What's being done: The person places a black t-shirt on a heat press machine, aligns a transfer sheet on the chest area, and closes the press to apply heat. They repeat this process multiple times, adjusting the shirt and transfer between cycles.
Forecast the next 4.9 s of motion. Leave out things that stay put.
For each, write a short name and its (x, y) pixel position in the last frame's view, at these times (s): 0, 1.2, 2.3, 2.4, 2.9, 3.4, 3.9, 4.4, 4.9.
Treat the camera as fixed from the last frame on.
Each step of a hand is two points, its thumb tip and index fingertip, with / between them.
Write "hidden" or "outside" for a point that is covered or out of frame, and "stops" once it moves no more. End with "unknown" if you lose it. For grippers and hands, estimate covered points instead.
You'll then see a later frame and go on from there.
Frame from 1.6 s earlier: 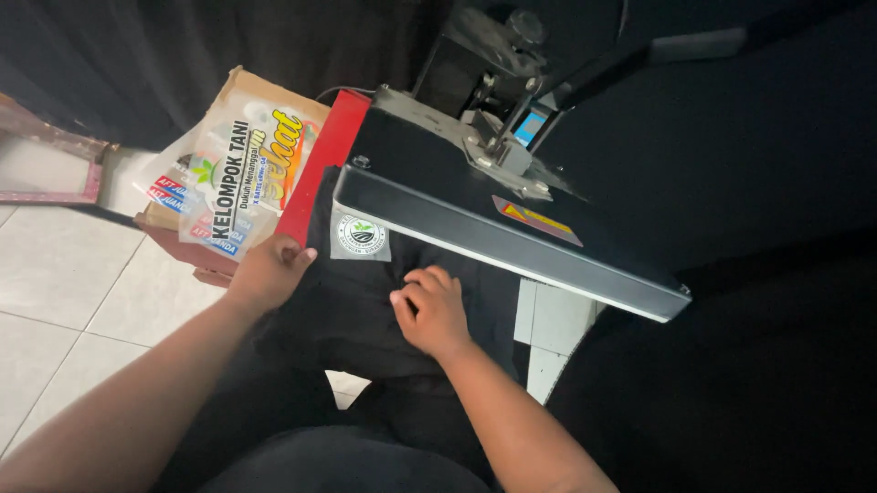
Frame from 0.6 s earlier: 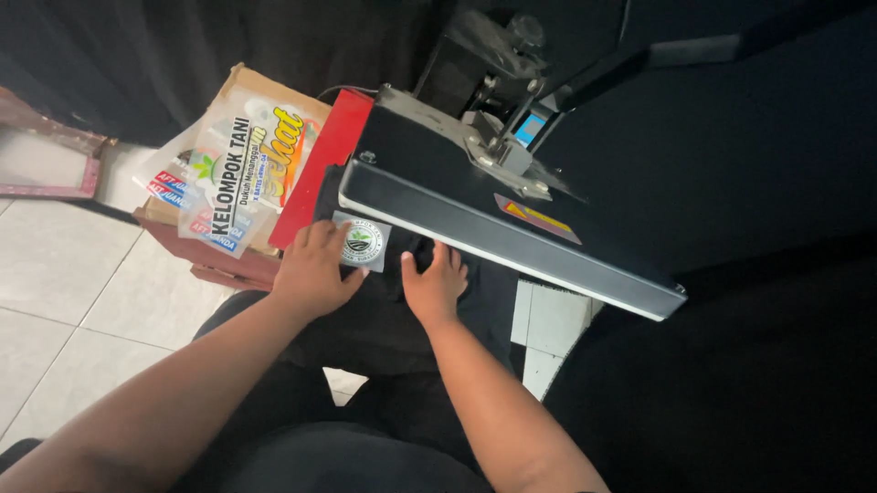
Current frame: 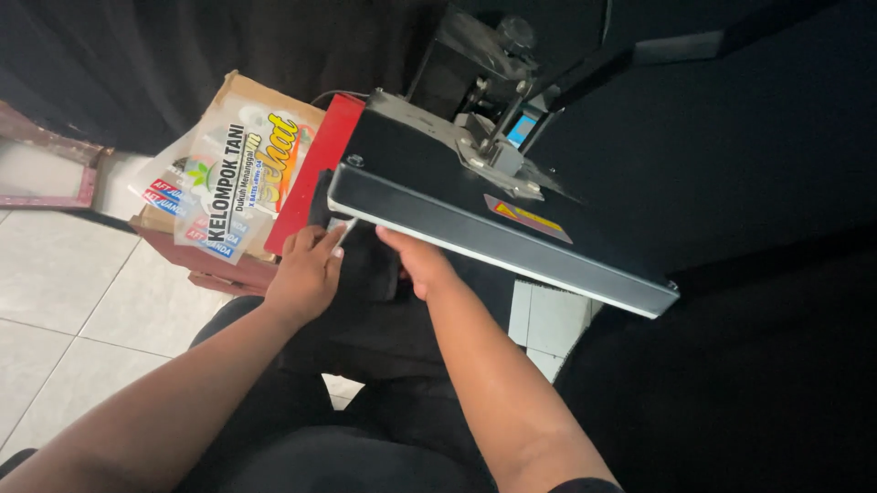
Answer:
black t-shirt: (386, 312) (384, 320) (403, 309) (398, 304) (381, 309) (363, 314) (395, 311) (387, 301) (395, 300)
small transfer sheet with round logo: (344, 229) (359, 244) (364, 245) (365, 245) (353, 237) stops
left hand: (339, 251)/(343, 230) (348, 264)/(347, 235) (371, 306)/(382, 284) (368, 292)/(374, 261) (343, 257)/(332, 220) (289, 220)/(284, 221) (298, 233)/(289, 235) (311, 189)/(300, 192) (325, 166)/(322, 164)
right hand: (380, 228)/(392, 241) (379, 261)/(396, 255) (405, 227)/(417, 232) (404, 229)/(417, 230) (386, 273)/(399, 240) (371, 310)/(383, 265) (507, 334)/(510, 337) (517, 283)/(526, 286) (489, 258)/(502, 255)

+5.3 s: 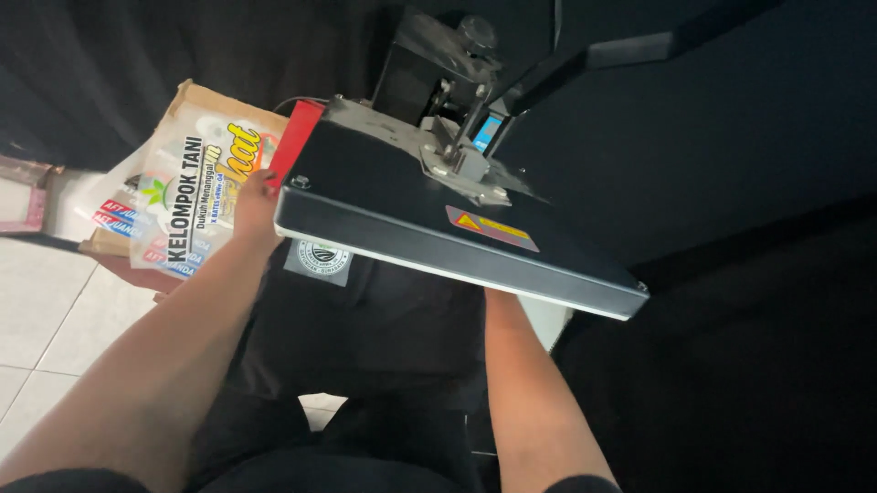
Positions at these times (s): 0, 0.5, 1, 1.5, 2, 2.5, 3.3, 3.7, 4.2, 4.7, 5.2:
black t-shirt: (373, 322) (373, 338) (367, 330) (370, 333) (368, 330) (370, 338) (360, 342) (353, 338) (345, 362) stops
left hand: (293, 193)/(280, 177) (336, 321)/(306, 251) (302, 413)/(312, 411) (267, 395)/(237, 371) (248, 384)/(232, 369) (258, 381)/(242, 363) (240, 359)/(240, 333) (226, 344)/(230, 343) (300, 340)/(299, 301) (300, 352)/(295, 307) (315, 332)/(307, 284)
right hand: (443, 267)/(458, 257) (477, 298)/(503, 288) (469, 415)/(476, 399) (488, 411)/(494, 385) (488, 413)/(493, 401) (452, 435)/(465, 445) (485, 401)/(486, 383) (503, 392)/(496, 371) (366, 322)/(359, 293) (322, 311)/(326, 271) (323, 312)/(326, 274)

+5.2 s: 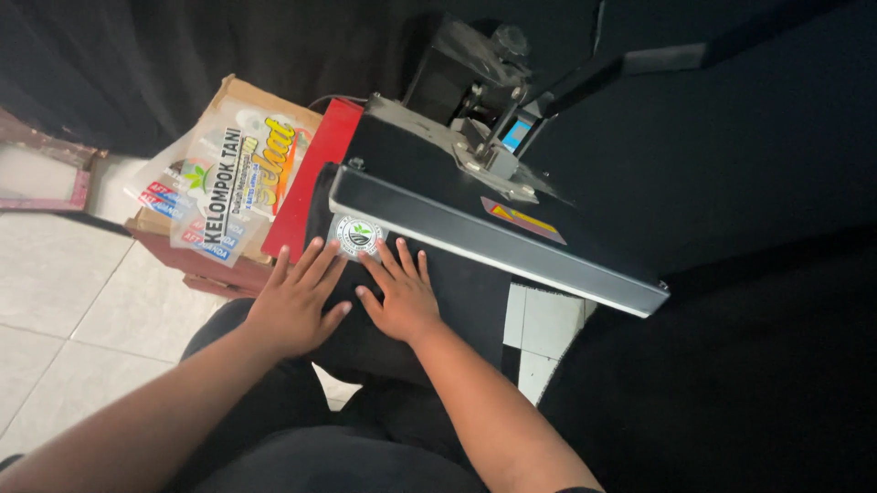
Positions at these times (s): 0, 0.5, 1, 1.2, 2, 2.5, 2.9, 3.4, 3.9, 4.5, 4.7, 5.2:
heat press lid with handle: (473, 201) (473, 201) (473, 201) (473, 201) (473, 201) (470, 195) (470, 216) (433, 253) stops
left hand: (349, 308)/(343, 263) (351, 309)/(343, 266) (349, 309)/(341, 267) (349, 308)/(341, 266) (347, 309)/(339, 264) (297, 126)/(270, 192) (320, 176)/(304, 194) (313, 298)/(277, 309) (298, 319)/(273, 330) (368, 326)/(372, 276) (392, 306)/(391, 266) (390, 287)/(362, 242)
right hand: (358, 290)/(361, 255) (357, 292)/(363, 257) (451, 292)/(464, 266) (469, 299)/(483, 279) (550, 302)/(551, 294) (695, 255)/(655, 280) (647, 266)/(646, 299) (541, 371)/(549, 327) (524, 369)/(525, 382) (479, 340)/(489, 305) (472, 311)/(479, 278) (478, 304)/(506, 286)

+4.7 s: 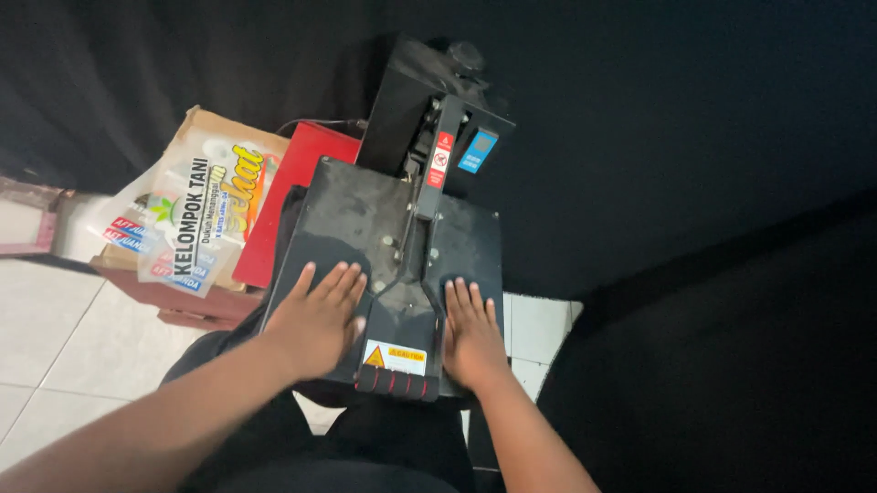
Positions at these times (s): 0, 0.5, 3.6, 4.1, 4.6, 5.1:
left hand: (361, 322)/(360, 282) (357, 303)/(326, 259) (354, 312)/(341, 260) (348, 312)/(334, 259) (357, 309)/(340, 258) (360, 311)/(346, 260)
right hand: (444, 321)/(449, 286) (450, 313)/(477, 292) unknown

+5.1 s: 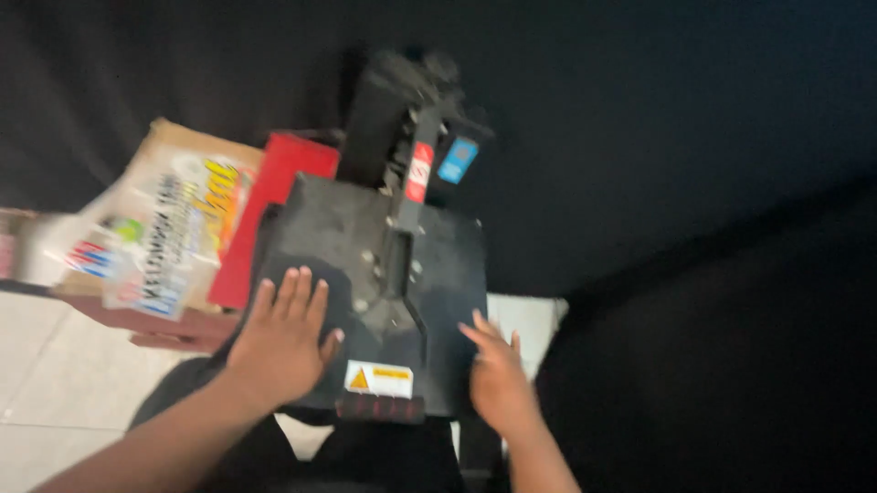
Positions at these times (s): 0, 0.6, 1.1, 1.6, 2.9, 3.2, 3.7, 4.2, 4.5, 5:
left hand: (338, 334)/(322, 282) (320, 305)/(305, 261) (345, 372)/(343, 317) (328, 357)/(293, 301) (410, 425)/(387, 397) (411, 426)/(389, 401) (320, 343)/(306, 297) (316, 354)/(303, 303) (328, 368)/(312, 314) (326, 357)/(314, 300)
right hand: (487, 367)/(461, 329) (445, 318)/(460, 288) (407, 361)/(421, 324) (430, 375)/(449, 340) (430, 340)/(436, 301) (430, 341)/(435, 302) (430, 338)/(435, 303) (429, 340)/(435, 304) (430, 344)/(437, 317) (363, 413)/(368, 396)

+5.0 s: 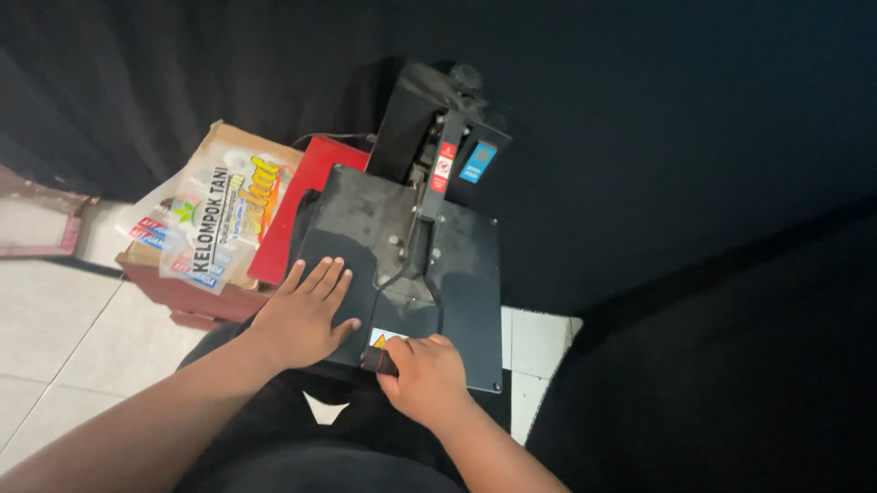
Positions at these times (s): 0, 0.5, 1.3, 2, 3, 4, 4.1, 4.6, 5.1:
heat press lid with handle: (400, 270) (400, 270) (401, 268) (406, 267) (417, 262) (439, 209) stops
left hand: (356, 322)/(348, 273) (356, 323)/(347, 273) (357, 326)/(348, 274) (364, 317)/(354, 267) (295, 317)/(298, 315) (306, 246)/(298, 234) (335, 300)/(332, 292) (350, 331)/(344, 309) (346, 329)/(340, 305)
right hand: (386, 372)/(392, 357) (383, 370)/(394, 356) (406, 377)/(414, 365) (503, 353)/(503, 332) (538, 365)/(521, 360) (493, 312)/(507, 301) (416, 298)/(417, 297) (347, 269)/(365, 247) (352, 274)/(363, 249)

